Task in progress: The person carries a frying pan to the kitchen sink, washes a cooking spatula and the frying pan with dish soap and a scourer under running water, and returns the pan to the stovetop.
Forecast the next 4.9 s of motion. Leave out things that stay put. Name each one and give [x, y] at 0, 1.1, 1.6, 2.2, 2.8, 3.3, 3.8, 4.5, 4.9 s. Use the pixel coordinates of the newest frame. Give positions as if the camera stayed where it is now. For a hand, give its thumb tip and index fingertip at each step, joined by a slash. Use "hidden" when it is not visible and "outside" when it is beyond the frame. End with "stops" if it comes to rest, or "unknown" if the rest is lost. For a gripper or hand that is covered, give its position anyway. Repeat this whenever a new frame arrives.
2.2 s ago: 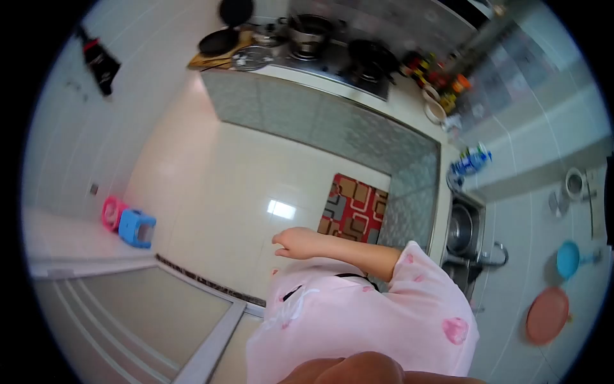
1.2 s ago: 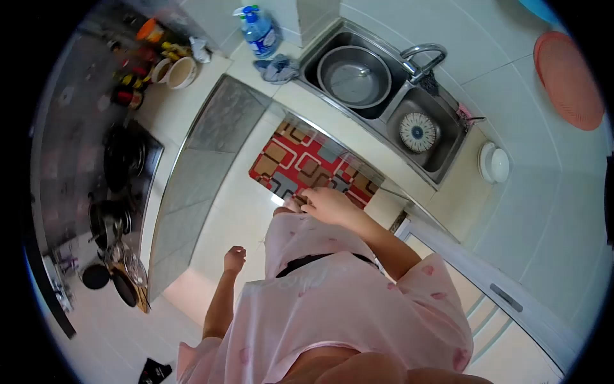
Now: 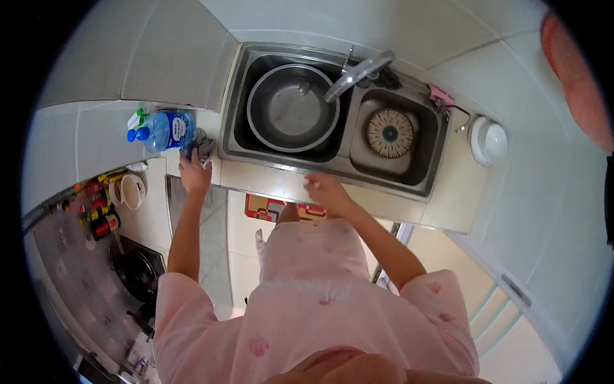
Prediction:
black frying pan: [134, 276] [134, 276] [134, 276] [134, 276] [134, 276] [134, 276] [157, 273] [224, 219] [219, 211]
stainless steel bowl: [294, 108] [294, 108] [294, 108] [294, 108] [294, 108] [294, 108] [294, 108] [288, 112] [312, 124]
left hand: [204, 163]/[195, 149] [213, 172]/[209, 154] [220, 177]/[212, 157] [251, 286]/[243, 279] [170, 313]/[164, 326] [166, 302]/[167, 302] [209, 322]/[209, 322] [259, 310]/[255, 310] [245, 311]/[243, 311]
right hand: [306, 185]/[306, 181] [324, 116]/[327, 114] [395, 149]/[397, 152] [312, 134]/[314, 116] [303, 152]/[302, 155] [304, 188]/[306, 187] [304, 139]/[308, 137] [317, 131]/[315, 129] [357, 148]/[357, 147]

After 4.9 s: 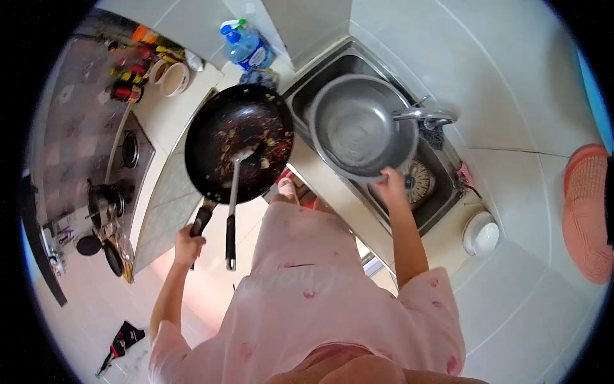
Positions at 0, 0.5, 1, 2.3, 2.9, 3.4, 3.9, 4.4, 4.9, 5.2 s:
black frying pan: [239, 144] [319, 113] [353, 109] [349, 109] [349, 109] [349, 109] [349, 109] [346, 105] [351, 109] [351, 108]
metal spatula with black handle: [233, 204] [233, 204] [233, 204] [233, 204] [233, 204] [352, 115] [338, 119] [345, 98] [337, 138] [349, 126]
stainless steel bowl: [363, 128] [403, 199] [398, 187] [379, 179] [429, 252] [440, 262] stops
left hand: [202, 240]/[200, 238] [237, 164]/[235, 160] [277, 108]/[278, 103] [350, 128]/[352, 130] [364, 150]/[360, 145] [329, 122]/[329, 112] [337, 138]/[330, 138] [277, 102]/[286, 93] stops
right hand: [384, 169]/[384, 169] [406, 249]/[407, 243] [392, 244]/[392, 241] [396, 228]/[398, 225] [398, 281]/[399, 279] [409, 276]/[408, 272] [321, 129]/[340, 137] [344, 122]/[353, 120] [341, 169]/[346, 156] [348, 161]/[356, 150]

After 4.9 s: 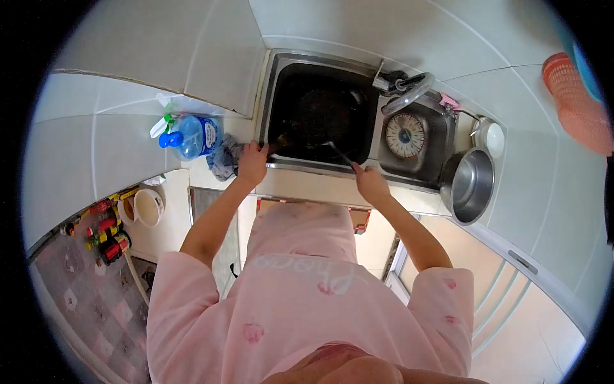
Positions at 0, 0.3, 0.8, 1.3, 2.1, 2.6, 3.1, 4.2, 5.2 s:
black frying pan: [321, 113] [320, 113] [320, 114] [320, 114] [319, 114] [321, 113] [321, 113] [320, 118] [309, 121]
metal spatula with black handle: [344, 158] [345, 140] [329, 122] [348, 168] [320, 124] [343, 162] [332, 126] [325, 143] [370, 157]
left hand: [260, 160]/[265, 146] [262, 160]/[267, 146] [263, 160]/[267, 146] [263, 159]/[266, 146] [263, 160]/[268, 147] [262, 161]/[268, 146] [263, 160]/[268, 145] [267, 161]/[270, 147] [269, 181]/[261, 178]
right hand: [361, 177]/[356, 163] [358, 163]/[356, 149] [335, 143]/[336, 132] [357, 177]/[354, 167] [322, 146]/[327, 136] [356, 182]/[353, 170] [334, 147]/[337, 136] [338, 165]/[336, 153] [399, 187]/[398, 173]

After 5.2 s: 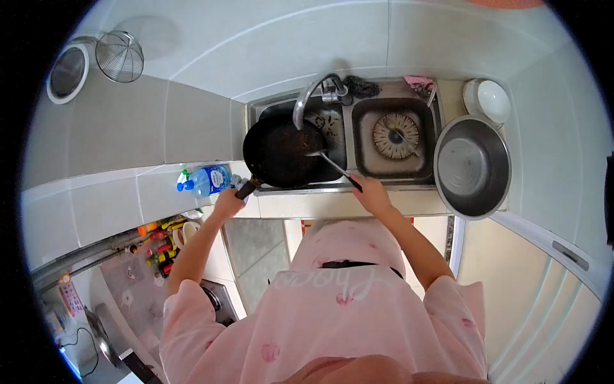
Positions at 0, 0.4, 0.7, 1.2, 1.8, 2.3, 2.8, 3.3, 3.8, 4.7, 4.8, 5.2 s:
black frying pan: [284, 151] [277, 150] [282, 144] [292, 140] [301, 139] stops
metal spatula with black handle: [336, 167] [339, 166] [336, 169] [333, 167] [318, 173] [310, 170] [309, 167] [277, 158] stops
stainless steel bowl: [472, 167] [472, 167] [472, 167] [472, 167] [472, 167] [472, 167] [457, 173] [377, 170] [339, 169] [318, 176] [322, 177] [420, 177]
left hand: [241, 204]/[239, 202] [234, 187]/[222, 188] [248, 143]/[237, 142] [252, 147]/[241, 145] [259, 188]/[257, 181] [258, 184]/[255, 183] [322, 163]/[322, 156] [322, 141]/[328, 144] [317, 141]/[324, 146] [296, 174]/[306, 168] [299, 171]/[309, 164] [361, 137]/[360, 133]
right hand: [355, 189]/[353, 175] [361, 189]/[362, 174] [355, 190]/[356, 178] [347, 191]/[350, 178] [307, 178]/[308, 184] [455, 208]/[447, 206] [472, 218]/[472, 213] [418, 190]/[420, 175] [323, 163]/[339, 144] [315, 125]/[346, 147] [320, 135]/[353, 154] [447, 219]/[444, 217]

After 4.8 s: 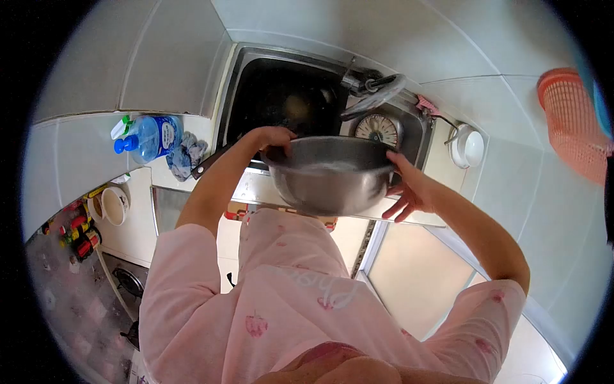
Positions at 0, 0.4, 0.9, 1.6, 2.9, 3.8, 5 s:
metal spatula with black handle: [290, 139] [290, 139] [290, 139] [290, 139] [290, 139] [290, 139] [275, 125]
stainless steel bowl: [330, 175] [406, 194] [441, 201] stops
steel wool scourer: [373, 77] [373, 77] [364, 76] [323, 137] [182, 146] [156, 133] [307, 120]
blue-grey dishcloth: [186, 156] [186, 156] [186, 156] [186, 156] [135, 176] [137, 193] [137, 193]
left hand: [293, 155]/[299, 148] [378, 145]/[371, 136] [390, 95]/[381, 85] [325, 151]/[319, 135] [121, 187]/[118, 186] [114, 125]/[118, 130] [265, 142]/[255, 134]
right hand: [391, 152]/[387, 170] [421, 236]/[417, 233] [428, 234]/[427, 228] [375, 182]/[360, 170] [171, 153]/[170, 134] [147, 128]/[145, 119] [316, 108]/[315, 103]

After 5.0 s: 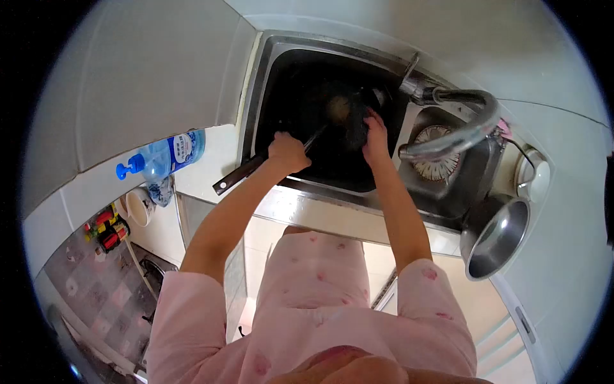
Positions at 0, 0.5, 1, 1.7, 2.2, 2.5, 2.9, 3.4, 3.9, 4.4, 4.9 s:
metal spatula with black handle: [313, 138] [296, 136] [293, 140] [294, 139] [289, 140] [289, 139] [299, 131] [301, 138] [299, 140] [285, 147] [286, 147]
steel wool scourer: [356, 127] [342, 116] [310, 123] [325, 107] [318, 113] [343, 102] [343, 120] [321, 120] [323, 109] [338, 116] [340, 109]
left hand: [301, 156]/[289, 144] [288, 160]/[282, 152] [288, 158]/[285, 153] [284, 161]/[281, 160] [281, 157]/[278, 160] [277, 164]/[278, 166] [286, 165]/[284, 146] [290, 167]/[285, 152] [284, 174]/[278, 165] [265, 183]/[262, 171] [268, 187]/[262, 180]
right hand: [366, 115]/[366, 108] [337, 118]/[335, 104] [308, 127]/[305, 116] [314, 107]/[314, 96] [323, 121]/[318, 109] [338, 117]/[338, 105] [339, 126]/[340, 111] [322, 138]/[312, 128] [322, 111]/[317, 102] [334, 114]/[335, 105] [340, 115]/[342, 101]

